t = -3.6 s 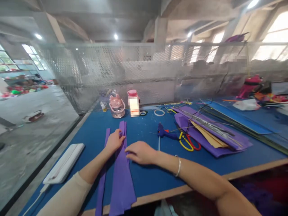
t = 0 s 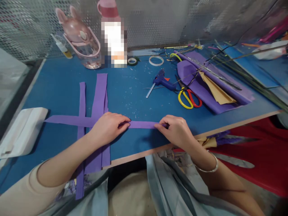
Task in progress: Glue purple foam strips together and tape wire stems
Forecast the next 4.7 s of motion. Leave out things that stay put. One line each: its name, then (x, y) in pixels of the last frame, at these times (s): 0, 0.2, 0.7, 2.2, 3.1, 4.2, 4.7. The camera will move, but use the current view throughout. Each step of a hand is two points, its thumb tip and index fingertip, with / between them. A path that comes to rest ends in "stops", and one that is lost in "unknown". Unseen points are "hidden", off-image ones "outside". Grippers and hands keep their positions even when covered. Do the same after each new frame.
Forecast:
purple foam strip: (117, 124) (116, 123) (121, 122) (128, 121) (129, 120) (122, 112) (117, 102)
left hand: (130, 124)/(130, 123) (129, 124)/(129, 124) (130, 125)/(138, 127) (127, 121)/(126, 121) (126, 118)/(130, 114) (116, 109)/(122, 107) (109, 84)/(112, 87)
right hand: (156, 125)/(161, 129) (156, 124)/(161, 128) (159, 125)/(160, 125) (146, 124)/(147, 123) (145, 129)/(149, 129) (152, 127)/(151, 126) (128, 121)/(122, 115)

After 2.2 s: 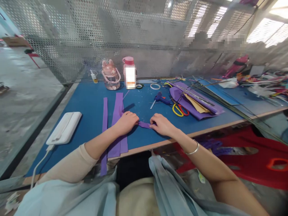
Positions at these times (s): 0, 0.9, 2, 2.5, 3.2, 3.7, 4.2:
purple foam strip: (139, 124) (140, 122) (135, 116) (130, 111) (128, 106) (130, 107) (130, 108)
blue hot glue gun: (161, 98) (161, 98) (161, 98) (161, 98) (161, 98) (160, 97) (169, 86)
left hand: (138, 123)/(137, 124) (138, 120)/(140, 119) (131, 114)/(134, 114) (125, 98)/(126, 101) (131, 114)/(132, 113) (135, 116)/(132, 112) (136, 117)/(131, 111)
right hand: (151, 125)/(152, 126) (152, 128)/(154, 129) (157, 127)/(155, 128) (139, 123)/(134, 119) (134, 121)/(130, 116) (160, 103)/(163, 97) (167, 92)/(165, 87)

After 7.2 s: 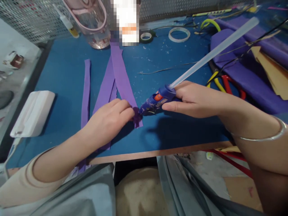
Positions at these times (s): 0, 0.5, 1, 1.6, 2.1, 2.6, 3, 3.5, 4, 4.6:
purple foam strip: (123, 86) (126, 84) (128, 84) (127, 83) (127, 83) (127, 81) (126, 81) (127, 84) (130, 100) (130, 102)
blue hot glue gun: (158, 100) (158, 100) (160, 102) (158, 98) (155, 93) (155, 89) (155, 89) (155, 90) (157, 104) (157, 100)
left hand: (131, 115)/(131, 116) (130, 121)/(137, 122) (130, 124)/(141, 121) (133, 125)/(140, 122) (135, 120)/(140, 118) (138, 119)/(138, 114) (139, 123)/(137, 114) (133, 120)/(140, 114) (134, 133)/(141, 132) (135, 129)/(136, 130)
right hand: (161, 106)/(166, 109) (160, 105)/(166, 107) (163, 107)/(163, 109) (160, 102)/(167, 103) (156, 97)/(160, 99) (156, 93)/(156, 94) (156, 93)/(155, 93) (156, 96)/(156, 98) (160, 109)/(163, 111) (158, 104)/(159, 105)

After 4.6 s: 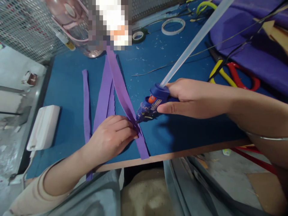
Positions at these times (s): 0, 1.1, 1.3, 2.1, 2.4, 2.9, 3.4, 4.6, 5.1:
purple foam strip: (127, 107) (127, 104) (127, 104) (130, 112) (130, 112) (130, 112) (133, 119) stops
blue hot glue gun: (152, 104) (149, 99) (150, 98) (149, 101) (148, 98) (149, 96) (151, 103) (149, 96) (150, 96)
left hand: (135, 135)/(137, 135) (135, 134)/(136, 135) (136, 135)/(139, 132) (135, 137)/(136, 136) (136, 136)/(136, 136) (138, 138)/(136, 128) (135, 137)/(140, 134) (138, 136)/(138, 128) (137, 136)/(138, 131)
right hand: (154, 108)/(157, 107) (151, 103)/(156, 102) (151, 103)/(157, 101) (151, 106)/(153, 103) (151, 103)/(148, 96) (151, 100)/(150, 96) (154, 108)/(155, 107) (151, 101)/(152, 97) (154, 101)/(151, 98)

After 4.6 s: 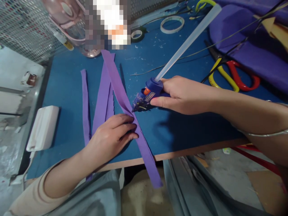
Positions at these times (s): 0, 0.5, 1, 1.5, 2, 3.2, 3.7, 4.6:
purple foam strip: (133, 120) (133, 120) (136, 128) (136, 128) (137, 128) (137, 128) (138, 127) (139, 135)
blue hot glue gun: (148, 95) (148, 95) (149, 101) (149, 99) (149, 95) (149, 90) (151, 90) (150, 93)
left hand: (137, 136)/(137, 128) (136, 136)/(137, 130) (138, 140)/(135, 132) (138, 141)/(137, 134) (138, 140)/(139, 135) (137, 140)/(139, 126) (138, 141)/(142, 126) (151, 174)/(143, 135)
right hand: (150, 101)/(151, 97) (152, 101)/(150, 97) (155, 106)/(155, 104) (153, 105)/(151, 101) (153, 99)/(152, 94) (153, 96)/(150, 90) (155, 96)/(155, 93) (155, 98)/(149, 93)

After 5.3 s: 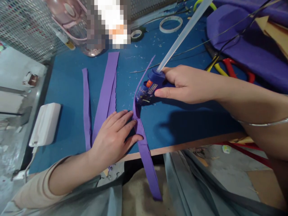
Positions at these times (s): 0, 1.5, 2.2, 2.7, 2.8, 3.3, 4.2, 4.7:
purple foam strip: (140, 129) (134, 134) (134, 134) (136, 130) (137, 130) (137, 129) (139, 130) (139, 131)
wide purple foam strip: (104, 103) (116, 106) (105, 97) (105, 97) (105, 97) (105, 97) (101, 105) (93, 107)
wide purple foam strip: (112, 104) (120, 107) (112, 145) (112, 145) (112, 145) (112, 145) (118, 110) (113, 113)
left hand: (141, 138)/(137, 122) (122, 110)/(122, 108) (115, 105)/(122, 105) (135, 115)/(132, 114) (135, 115)/(132, 115) (134, 117)/(136, 113) (134, 111)/(128, 101) (112, 105)/(123, 99)
right hand: (153, 93)/(154, 92) (154, 93)/(155, 94) (153, 95)/(158, 94) (152, 93)/(151, 90) (151, 93)/(150, 89) (151, 91)/(150, 85) (153, 90)/(150, 89) (153, 91)/(149, 87)

